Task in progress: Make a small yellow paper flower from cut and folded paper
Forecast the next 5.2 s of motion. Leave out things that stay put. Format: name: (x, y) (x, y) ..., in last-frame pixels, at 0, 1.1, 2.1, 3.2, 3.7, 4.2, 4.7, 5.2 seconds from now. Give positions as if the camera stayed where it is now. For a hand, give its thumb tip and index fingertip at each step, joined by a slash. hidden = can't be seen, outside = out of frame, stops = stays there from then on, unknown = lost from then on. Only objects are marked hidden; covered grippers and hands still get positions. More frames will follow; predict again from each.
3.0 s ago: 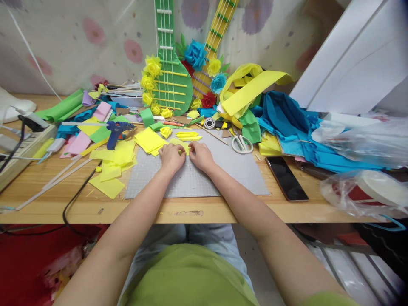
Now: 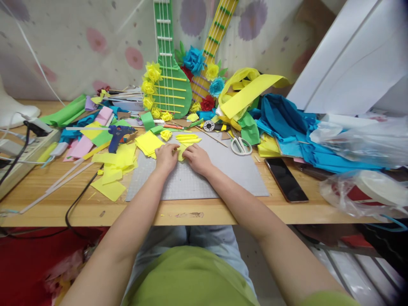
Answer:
small yellow paper piece: (182, 151) (190, 150) (191, 150) (193, 151) (193, 154) (186, 153) stops
left hand: (177, 151)/(179, 148) (185, 157)/(185, 156) (188, 154)/(187, 155) (180, 158)/(189, 147) (188, 159)/(189, 148) (183, 158)/(185, 145) (181, 155)/(182, 146) (180, 163)/(184, 154)
right hand: (186, 156)/(182, 158) (193, 156)/(194, 156) (193, 154)/(196, 155) (203, 152)/(200, 149) (206, 152)/(203, 148) (205, 152)/(202, 149) (194, 161)/(186, 156) (197, 156)/(192, 150)

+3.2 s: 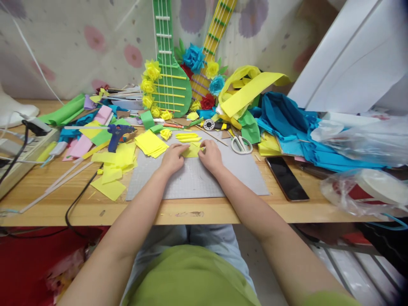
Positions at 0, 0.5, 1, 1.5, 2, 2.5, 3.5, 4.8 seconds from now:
small yellow paper piece: (193, 150) (192, 153) (185, 152) (184, 154) (184, 153) (184, 154) (182, 152) (188, 151)
left hand: (180, 157)/(189, 146) (188, 158)/(188, 147) (183, 157)/(184, 144) (181, 154)/(181, 145) (179, 162)/(183, 154) (188, 164)/(184, 155) (175, 155)/(180, 145) (190, 159)/(188, 159)
right hand: (202, 151)/(199, 147) (206, 151)/(203, 147) (205, 151)/(202, 148) (193, 160)/(185, 155) (197, 155)/(192, 149) (192, 155)/(187, 147) (192, 156)/(185, 152) (199, 154)/(191, 148)

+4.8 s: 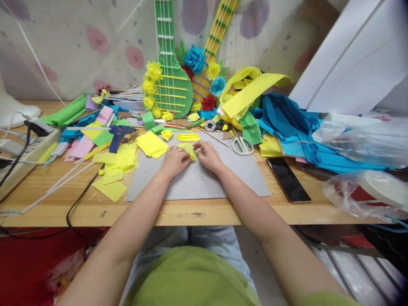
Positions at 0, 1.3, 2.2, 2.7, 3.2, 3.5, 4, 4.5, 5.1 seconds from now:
left hand: (191, 160)/(189, 160) (191, 156)/(188, 158) (191, 157)/(187, 157) (189, 157)/(188, 157) (187, 158)/(188, 157) (178, 157)/(186, 152) (173, 157)/(179, 151) (176, 156)/(180, 149) (180, 160)/(184, 157)
right hand: (200, 155)/(192, 148) (197, 158)/(194, 152) (196, 158)/(193, 153) (197, 158)/(192, 153) (196, 157)/(191, 153) (196, 157)/(191, 153) (187, 161)/(190, 158) (192, 157)/(191, 158) (197, 159)/(194, 156)

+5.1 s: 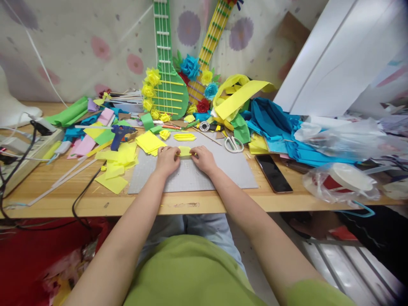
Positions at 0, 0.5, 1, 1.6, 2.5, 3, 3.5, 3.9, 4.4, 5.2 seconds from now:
left hand: (177, 158)/(180, 154) (180, 154)/(179, 156) (179, 152)/(176, 154) (179, 153)/(176, 155) (183, 154)/(181, 153) (177, 155)/(179, 153) (172, 150)/(175, 146) (191, 148)/(189, 144) (188, 154)/(188, 152) (182, 155)/(183, 149)
right hand: (193, 156)/(189, 154) (192, 155)/(192, 147) (192, 154)/(192, 147) (193, 154)/(192, 149) (188, 155)/(192, 151) (196, 153)/(194, 150) (195, 154)/(194, 151) (198, 151)/(198, 151) (208, 146)/(209, 146) (195, 156)/(191, 148)

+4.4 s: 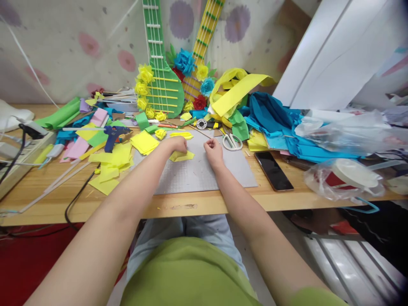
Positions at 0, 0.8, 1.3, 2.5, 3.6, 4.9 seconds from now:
left hand: (184, 153)/(185, 151) (178, 155)/(180, 149) (177, 156)/(179, 146) (179, 153)/(176, 146) (179, 153)/(183, 154) (180, 146)/(179, 147)
right hand: (205, 145)/(206, 145) (192, 156)/(187, 147) (194, 155)/(189, 148) (194, 154)/(193, 148) (192, 153)/(193, 151) (196, 153)/(194, 150)

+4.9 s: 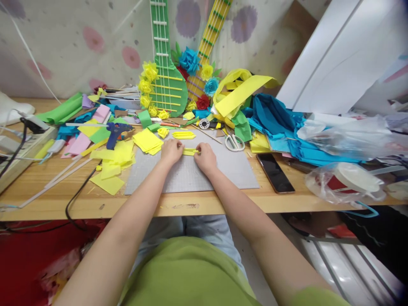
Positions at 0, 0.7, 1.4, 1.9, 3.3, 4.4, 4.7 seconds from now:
left hand: (182, 145)/(181, 146) (183, 153)/(184, 152) (182, 155)/(185, 152) (185, 155)/(184, 157) (195, 157)/(190, 155) (197, 158)/(193, 158) (197, 158)/(193, 158)
right hand: (199, 152)/(196, 149) (197, 152)/(194, 151) (197, 152)/(193, 152) (194, 153)/(194, 154) (193, 148)/(202, 138) (196, 142)/(199, 140) (198, 140)/(199, 139)

